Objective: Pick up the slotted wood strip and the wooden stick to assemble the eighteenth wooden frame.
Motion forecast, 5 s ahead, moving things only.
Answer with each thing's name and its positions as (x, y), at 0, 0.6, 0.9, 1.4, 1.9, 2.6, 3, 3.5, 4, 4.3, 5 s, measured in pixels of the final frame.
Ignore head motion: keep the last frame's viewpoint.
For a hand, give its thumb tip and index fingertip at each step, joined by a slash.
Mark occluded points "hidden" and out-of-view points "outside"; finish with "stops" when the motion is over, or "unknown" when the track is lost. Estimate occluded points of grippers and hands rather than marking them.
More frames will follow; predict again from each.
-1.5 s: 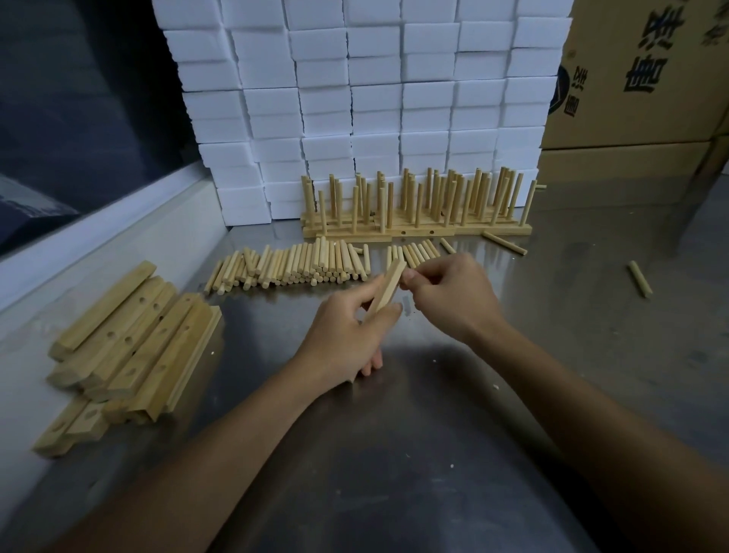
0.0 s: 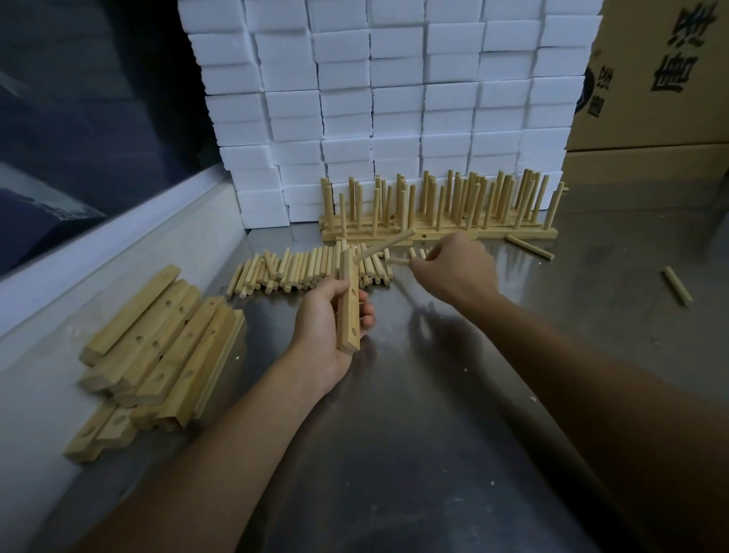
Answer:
slotted wood strip: (347, 299) (358, 296) (367, 292) (382, 293) (387, 291) (391, 297) (349, 285) (360, 285) (354, 285) (347, 290) (356, 280)
round wooden stick: (385, 244) (406, 240) (415, 242) (438, 260) (445, 270) (440, 271) (379, 231) (403, 240) (386, 229) (375, 228) (397, 228)
round wooden stick: (408, 261) (428, 270) (401, 299) (412, 303) (412, 303) (412, 300) (381, 258) (403, 270) (386, 256) (371, 249) (397, 260)
round wooden stick: hidden hidden (417, 264) (417, 264) (417, 264) (417, 264) (417, 264) (417, 264) (440, 286) (434, 292) (387, 316)
left hand: (349, 281)/(362, 277) (359, 288)/(372, 287) (363, 286)/(382, 290) (374, 292)/(392, 281) (379, 290)/(398, 285) (387, 294)/(392, 274) (343, 278)/(359, 279) (352, 282)/(368, 281) (343, 285)/(361, 283) (341, 279)/(362, 288) (346, 271)/(370, 299)
right hand: (415, 257)/(429, 273) (411, 268)/(408, 267) (393, 296)/(385, 281) (398, 294)/(396, 303) (402, 286)/(397, 311) (404, 290)/(408, 319) (444, 268)/(437, 294) (413, 268)/(424, 272) (448, 250)/(451, 255) (407, 284)/(397, 281) (377, 317)/(361, 310)

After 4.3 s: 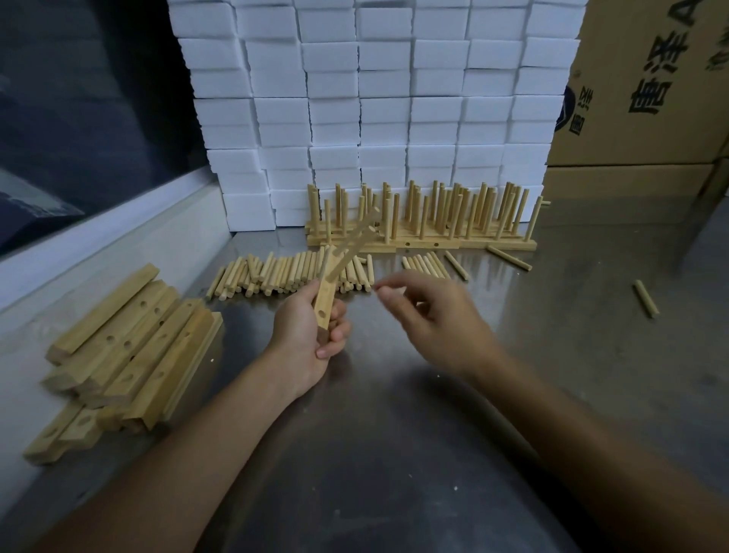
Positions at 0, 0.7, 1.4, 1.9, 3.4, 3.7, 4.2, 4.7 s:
slotted wood strip: (326, 294) (335, 285) (347, 282) (349, 285) (373, 294) (435, 255) (441, 242) (434, 247)
round wooden stick: (355, 234) (377, 235) (393, 243) (392, 252) (354, 242) (409, 223) stops
round wooden stick: (351, 254) (376, 266) (392, 281) (391, 284) (392, 261) (446, 225) (439, 212) (437, 220)
round wooden stick: (410, 299) (362, 322) (378, 331) hidden (428, 264) (480, 223) (468, 206) (465, 216)
left hand: (320, 283)/(341, 293) (326, 275)/(348, 304) (340, 274)/(352, 309) (341, 275)/(347, 314) (369, 293)/(360, 285) (340, 316)/(340, 321) (342, 310)/(337, 315) (341, 310)/(337, 315)
right hand: (384, 290)/(374, 286) (352, 322)/(337, 315) (347, 324)/(356, 344) (349, 330)/(367, 344) (390, 305)/(388, 300) (448, 266)/(443, 260) (456, 237)/(451, 235) (446, 248)/(442, 248)

